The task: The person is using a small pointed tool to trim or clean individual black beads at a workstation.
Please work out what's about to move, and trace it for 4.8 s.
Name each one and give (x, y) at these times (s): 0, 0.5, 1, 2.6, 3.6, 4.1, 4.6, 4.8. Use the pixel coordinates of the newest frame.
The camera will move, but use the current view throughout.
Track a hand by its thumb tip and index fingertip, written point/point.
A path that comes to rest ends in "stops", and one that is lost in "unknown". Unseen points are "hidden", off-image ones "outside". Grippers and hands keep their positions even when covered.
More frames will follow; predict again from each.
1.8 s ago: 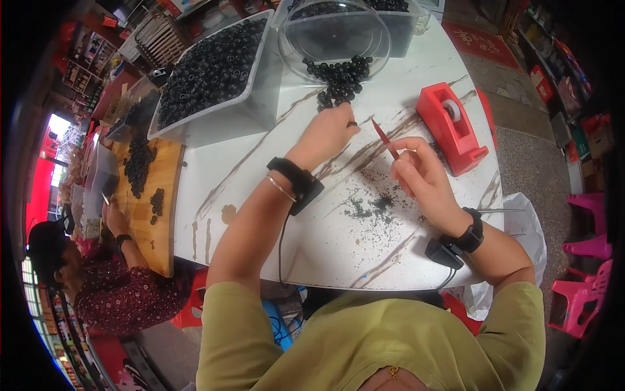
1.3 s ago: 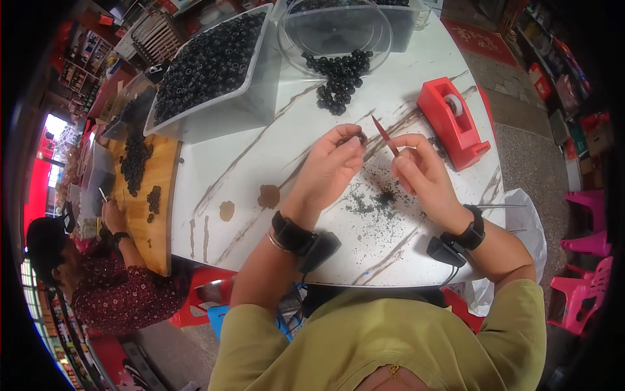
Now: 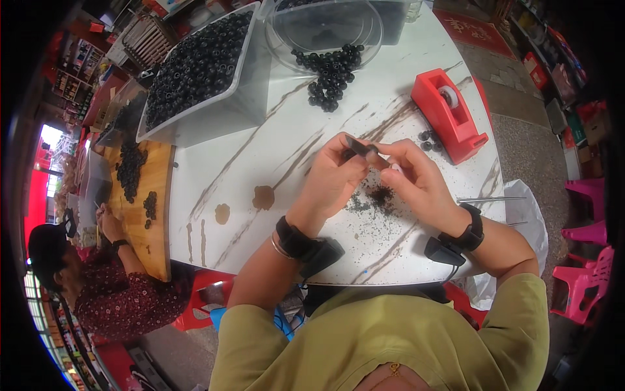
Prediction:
small pointed knife: (371, 154) (369, 158) (373, 154) (379, 137) (374, 150) (371, 154) (382, 135) (383, 134)
black bead: hidden hidden hidden (357, 130) (370, 144) (375, 150) (362, 140) (290, 114)
left hand: (366, 158)/(363, 146) (367, 159)/(368, 147) (367, 160)/(368, 146) (349, 131)/(353, 122) (369, 156)/(367, 147) (368, 158)/(367, 147) (355, 145)/(356, 139) (283, 118)/(279, 113)
right hand: (387, 176)/(378, 156) (388, 179)/(379, 155) (390, 174)/(381, 154) (395, 156)/(386, 145) (389, 173)/(382, 153) (387, 177)/(383, 155) (396, 154)/(389, 144) (398, 155)/(389, 145)

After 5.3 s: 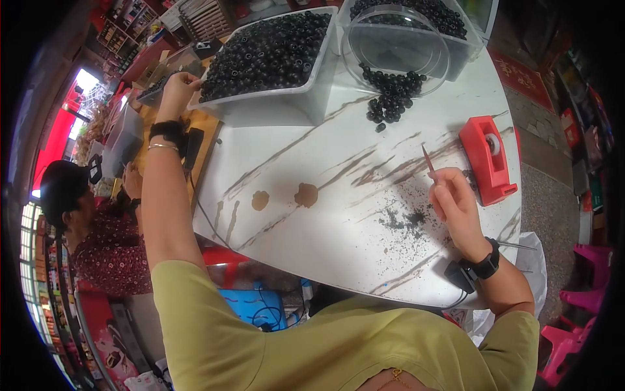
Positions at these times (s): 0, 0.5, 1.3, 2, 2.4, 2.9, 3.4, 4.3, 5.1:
small pointed knife: (430, 165) (431, 166) (433, 167) (429, 165) (424, 169) (418, 180) (415, 185) (415, 185) (423, 171)
black bead: hidden hidden hidden (387, 129) (416, 169) (420, 175) (417, 178) (417, 178) hidden
left hand: (199, 81)/(195, 83) (196, 81)/(193, 84) (229, 29)/(236, 32) (393, 139)/(394, 133) (408, 169)/(413, 157) (413, 180)/(415, 171) (410, 182)/(412, 174) (410, 182)/(412, 175) (367, 115)/(362, 108)

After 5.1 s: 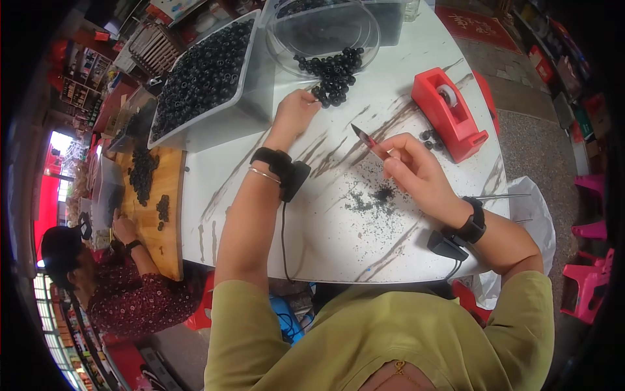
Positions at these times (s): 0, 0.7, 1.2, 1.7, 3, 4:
black bead: (316, 99) (365, 144) (371, 147) hidden (373, 150) (368, 148)
left hand: (316, 103)/(310, 98) (359, 145)/(365, 139) (363, 154)/(369, 143) (365, 157)/(366, 144) (366, 158)/(367, 145) (361, 151)/(366, 143)
right hand: (390, 162)/(380, 151) (389, 162)/(380, 145) (388, 172)/(379, 150) stops

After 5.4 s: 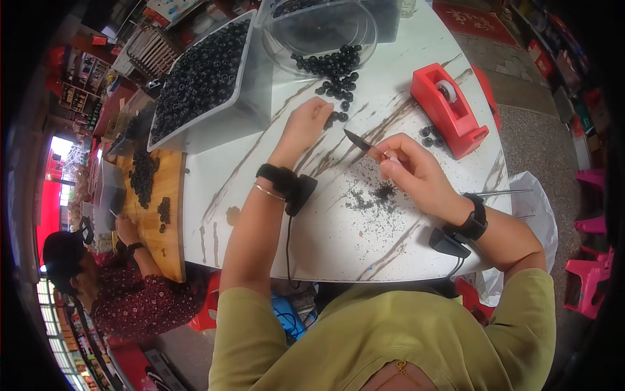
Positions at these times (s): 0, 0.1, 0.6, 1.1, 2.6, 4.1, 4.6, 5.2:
small pointed knife: (368, 148) (368, 148) (372, 145) (375, 142) (367, 162) (371, 143) (371, 145) (369, 154)
black bead: hidden hidden hidden (355, 137) (369, 154) hidden hidden hidden
black bead: hidden hidden (333, 140) (333, 140) (333, 140) (333, 140) (336, 127) (367, 148)
left hand: (330, 106)/(329, 109) (329, 113)/(327, 114) (331, 118)/(333, 118) (346, 135)/(352, 131) (365, 162)/(365, 150) (330, 121)/(330, 117) (335, 128)/(336, 121) (362, 154)/(363, 143)
right hand: (385, 167)/(377, 156) (384, 166)/(376, 155) (387, 162)/(378, 153) (390, 159)/(381, 153) (386, 180)/(378, 157) (389, 160)/(381, 148) (388, 163)/(379, 152) (386, 174)/(377, 151)

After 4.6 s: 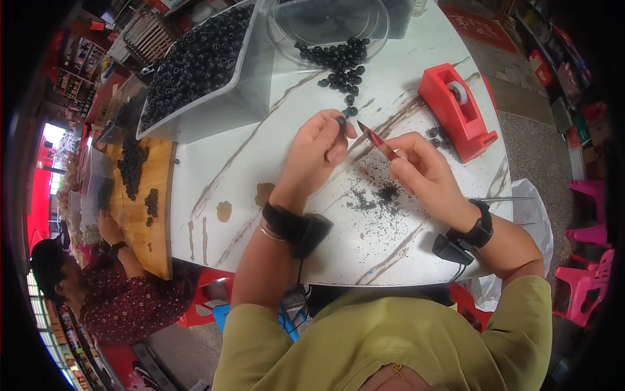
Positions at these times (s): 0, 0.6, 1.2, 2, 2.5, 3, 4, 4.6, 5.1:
small pointed knife: (379, 143) (376, 152) (376, 152) (373, 156) (386, 139) (380, 141) (380, 142) (389, 134) (390, 121)
black bead: (341, 121) (375, 145) (374, 147) (374, 149) (347, 136) hidden hidden hidden hidden
left hand: (340, 122)/(341, 114) (368, 151)/(370, 140) (367, 159)/(367, 145) (366, 158)/(369, 146) (344, 145)/(347, 136) (150, 90)/(150, 88) (141, 93)/(142, 102) (151, 43)/(158, 47) (347, 118)/(345, 104)
right hand: (397, 163)/(387, 150) (394, 174)/(385, 149) (394, 176)/(385, 154) (394, 178)/(386, 157) (403, 158)/(394, 135) (398, 158)/(386, 143) (396, 161)/(386, 152) (402, 153)/(391, 142) (406, 144)/(394, 132)

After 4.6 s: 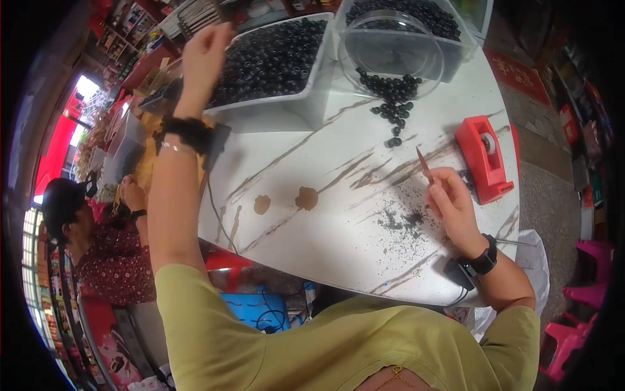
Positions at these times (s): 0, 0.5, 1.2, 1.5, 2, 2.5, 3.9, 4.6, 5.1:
small pointed knife: (426, 168) (429, 158) (424, 166) (415, 173) (410, 181) (411, 183) (421, 162) (420, 165) (421, 168)
black bead: hidden (386, 137) (404, 170) (409, 172) (411, 174) (411, 176) hidden hidden hidden
black bead: hidden (392, 142) (402, 150) (402, 150) (402, 150) (402, 150) (402, 150) (390, 150) (402, 161)
left hand: (229, 31)/(232, 37) (389, 146)/(390, 133) (395, 172)/(405, 159) (404, 175)/(407, 161) (406, 178)/(408, 168) (404, 181)/(406, 172) (391, 150)/(396, 140) (387, 150)/(392, 146) (397, 164)/(405, 149)
right hand: (433, 186)/(426, 175) (439, 180)/(430, 167) (434, 187)/(426, 176) (426, 192)/(419, 175) (424, 201)/(419, 177) (424, 201)/(418, 183) (431, 183)/(423, 175) stops

